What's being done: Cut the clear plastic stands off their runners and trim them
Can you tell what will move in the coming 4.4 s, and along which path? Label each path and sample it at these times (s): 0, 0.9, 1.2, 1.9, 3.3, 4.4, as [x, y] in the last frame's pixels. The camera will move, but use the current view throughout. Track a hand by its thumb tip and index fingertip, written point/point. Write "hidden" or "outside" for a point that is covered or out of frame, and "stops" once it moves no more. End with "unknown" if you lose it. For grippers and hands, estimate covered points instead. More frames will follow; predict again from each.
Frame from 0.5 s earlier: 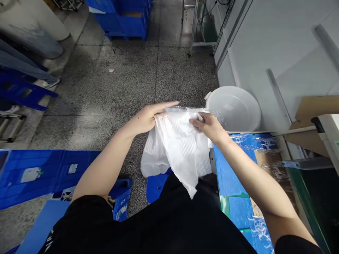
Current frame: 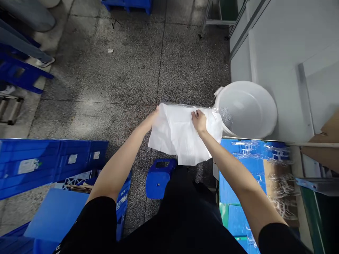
right hand: [189, 111]/[191, 110] [181, 142]/[183, 132] [181, 139]/[184, 129] [185, 119]/[188, 111] [184, 144]/[187, 135] [181, 150]/[182, 143]

